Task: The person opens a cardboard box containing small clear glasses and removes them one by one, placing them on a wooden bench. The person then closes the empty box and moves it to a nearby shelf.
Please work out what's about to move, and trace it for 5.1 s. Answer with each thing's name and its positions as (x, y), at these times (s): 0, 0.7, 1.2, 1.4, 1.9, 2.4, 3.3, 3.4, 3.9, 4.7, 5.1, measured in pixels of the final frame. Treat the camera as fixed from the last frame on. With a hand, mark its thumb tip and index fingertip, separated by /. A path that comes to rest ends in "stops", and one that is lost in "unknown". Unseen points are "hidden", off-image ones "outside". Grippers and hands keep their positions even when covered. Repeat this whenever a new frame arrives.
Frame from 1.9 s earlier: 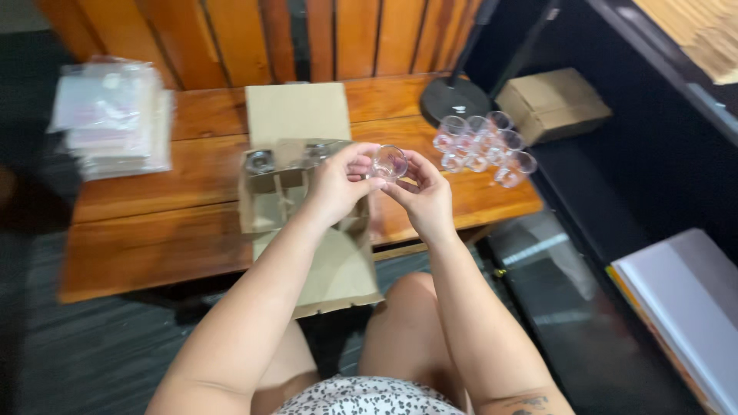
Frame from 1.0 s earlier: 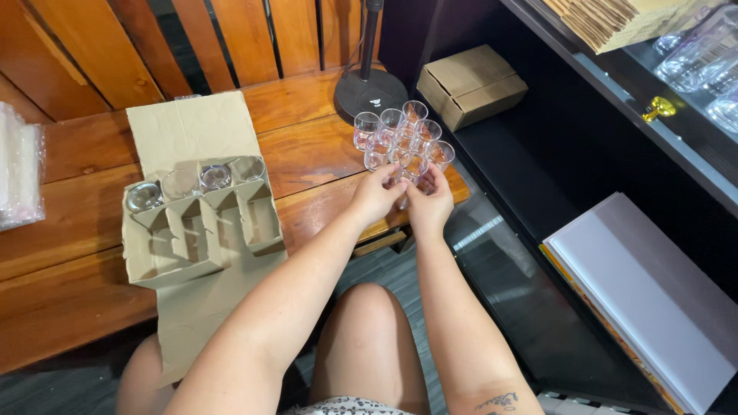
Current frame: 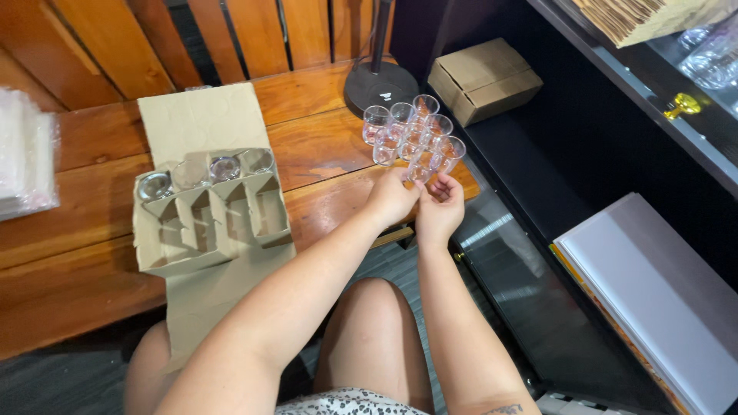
small clear glass: (189, 175) (189, 175) (185, 177) (192, 177) (196, 171) (191, 162) (338, 172) (364, 180) (392, 181) (394, 175) (395, 174)
left hand: (432, 179)/(424, 174) (307, 200)/(306, 187) (174, 193)/(162, 175) (182, 194)/(178, 167) (179, 188)/(178, 167) (185, 186)/(173, 154) (342, 196)/(326, 157) (367, 203)/(356, 164) (397, 204)/(387, 171) (400, 194)/(386, 179) (392, 197)/(380, 197)
right hand: (416, 178)/(443, 174) (303, 189)/(308, 179) (208, 191)/(202, 171) (207, 191)/(195, 163) (200, 188)/(193, 158) (195, 188)/(193, 156) (330, 197)/(354, 161) (355, 202)/(380, 172) (385, 197)/(411, 175) (389, 185)/(410, 184) (384, 188)/(396, 188)

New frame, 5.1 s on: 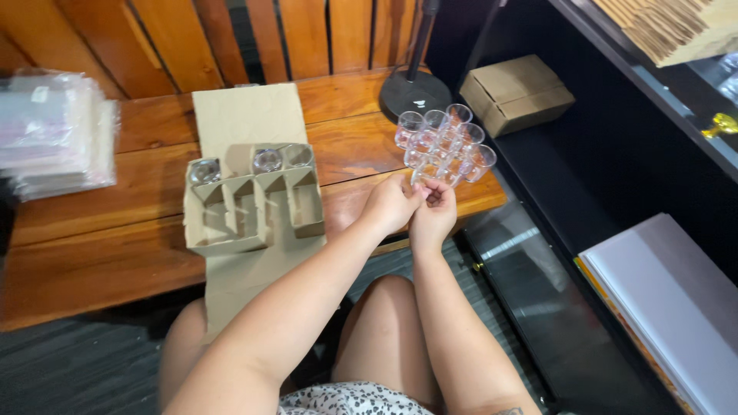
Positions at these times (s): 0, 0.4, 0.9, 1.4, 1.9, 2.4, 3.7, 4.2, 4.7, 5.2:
small clear glass: (266, 160) (266, 160) (269, 160) (264, 158) (266, 147) (313, 128) (487, 194) (491, 188) stops
left hand: (426, 193)/(412, 194) (361, 176)/(360, 164) (254, 169)/(254, 153) (259, 167)/(266, 159) (260, 169)/(254, 149) (304, 142)/(300, 142) (490, 213)/(478, 191) (498, 212)/(482, 186) (499, 230)/(482, 209) (396, 192)/(394, 183)
right hand: (418, 185)/(429, 186) (355, 168)/(360, 167) (276, 156)/(270, 148) (264, 169)/(264, 161) (253, 168)/(256, 135) (311, 154)/(330, 130) (475, 204)/(501, 191) (474, 196)/(504, 183) (490, 226)/(502, 205) (387, 182)/(386, 170)

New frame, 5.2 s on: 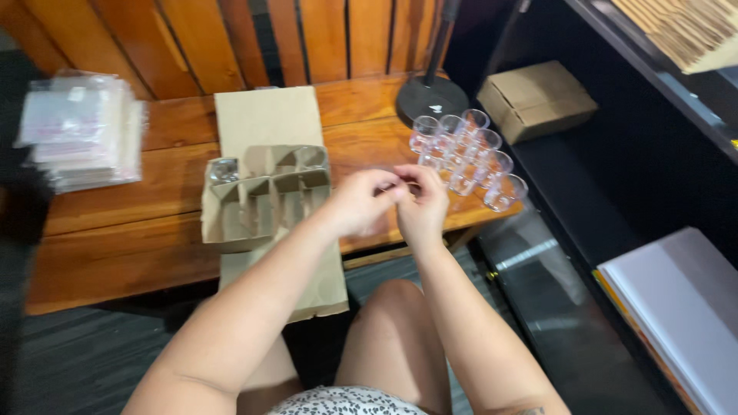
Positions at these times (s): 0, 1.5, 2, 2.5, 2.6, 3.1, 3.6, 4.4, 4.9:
small clear glass: (309, 158) (315, 157) (312, 150) (352, 149) (370, 159) (447, 196) (480, 199) stops
left hand: (409, 197)/(407, 187) (307, 177)/(305, 154) (308, 169)/(308, 135) (351, 172)/(339, 137) (370, 181)/(360, 146) (449, 215)/(446, 184) (480, 212)/(471, 192) (466, 232)/(455, 210) (323, 201)/(322, 179)
right hand: (400, 186)/(399, 175) (316, 180)/(313, 148) (318, 173)/(315, 136) (350, 176)/(369, 133) (363, 186)/(385, 146) (439, 217)/(468, 188) (472, 212)/(501, 199) (468, 223)/(481, 218) (319, 184)/(320, 177)

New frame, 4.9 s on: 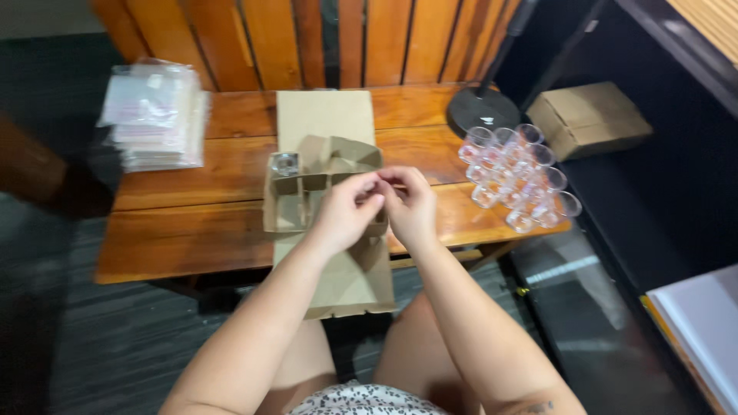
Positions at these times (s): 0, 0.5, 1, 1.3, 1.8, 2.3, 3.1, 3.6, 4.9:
small clear glass: (284, 165) (280, 162) (281, 160) (281, 158) (311, 148) (409, 173) (496, 213) (499, 214) (495, 222)
left hand: (384, 202)/(384, 181) (276, 171)/(275, 160) (273, 168)/(276, 157) (270, 163)/(273, 154) (300, 146)/(300, 150) (425, 192)/(401, 159) (506, 241)/(490, 206) (508, 242)/(494, 207) (283, 355)/(286, 304)
right hand: (381, 186)/(383, 179) (283, 178)/(291, 166) (283, 182)/(298, 169) (275, 179)/(292, 161) (314, 169)/(330, 143) (398, 210)/(425, 181) (484, 230)/(511, 219) (485, 223)/(517, 221) (399, 329)/(390, 302)

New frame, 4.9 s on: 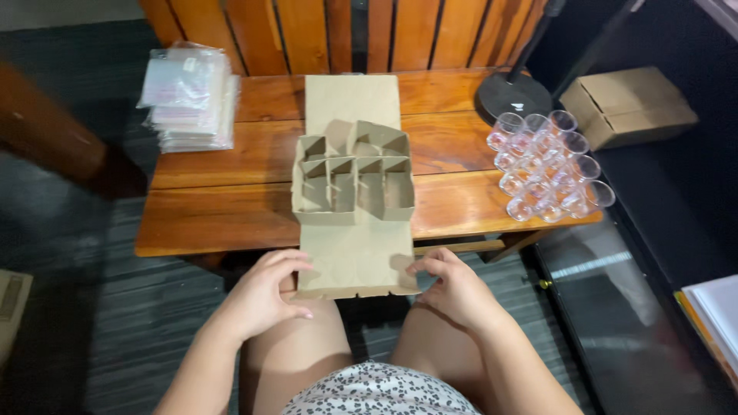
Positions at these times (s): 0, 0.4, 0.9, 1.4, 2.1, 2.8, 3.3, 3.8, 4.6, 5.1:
cardboard box with dividers: (354, 187) (353, 179) (352, 165) stops
left hand: (309, 324)/(312, 277) (308, 274)/(304, 255) (318, 194)/(312, 181) (323, 180)/(316, 189) (336, 175)/(325, 187) (346, 189)/(326, 182) (347, 188)/(327, 184) (347, 199)/(331, 153) (328, 169)/(336, 165) (326, 171)/(338, 176)
right hand: (421, 307)/(413, 280) (408, 272)/(417, 253) (396, 201)/(404, 178) (394, 177)/(401, 178) (374, 174)/(379, 169) (362, 186)/(367, 176) (362, 187)/(366, 176) (364, 189)/(367, 179) (366, 190)/(368, 185) (331, 189)/(339, 188)

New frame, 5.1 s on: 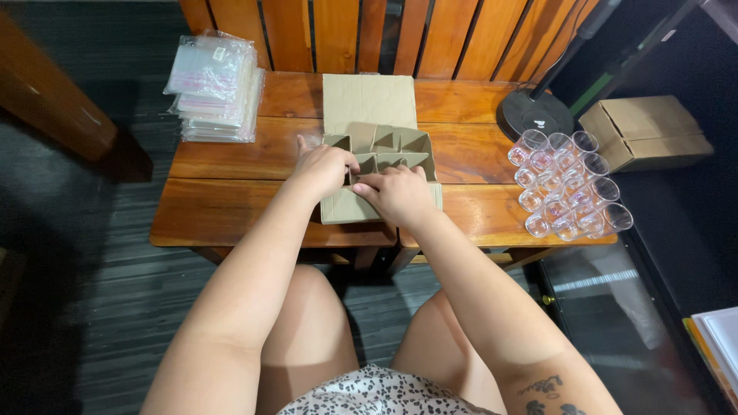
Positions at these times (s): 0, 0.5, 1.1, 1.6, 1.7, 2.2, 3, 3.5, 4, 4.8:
cardboard box with dividers: (376, 166) (375, 170) (377, 176) stops
left hand: (349, 174)/(361, 180) (350, 175)/(358, 185) (344, 195)/(354, 195) (345, 194)/(355, 192) (345, 194)/(355, 192) (347, 194)/(354, 192) (340, 182)/(346, 167) (342, 250)/(328, 218) (339, 224)/(335, 208) (337, 191)/(331, 197)
right hand: (357, 193)/(362, 192) (355, 190)/(361, 194) (353, 201)/(366, 208) (359, 212)/(364, 202) (359, 218)/(365, 200) (359, 217)/(364, 203) (415, 241)/(432, 173) (440, 236)/(449, 210) (442, 218)/(448, 202) (426, 193)/(427, 191)

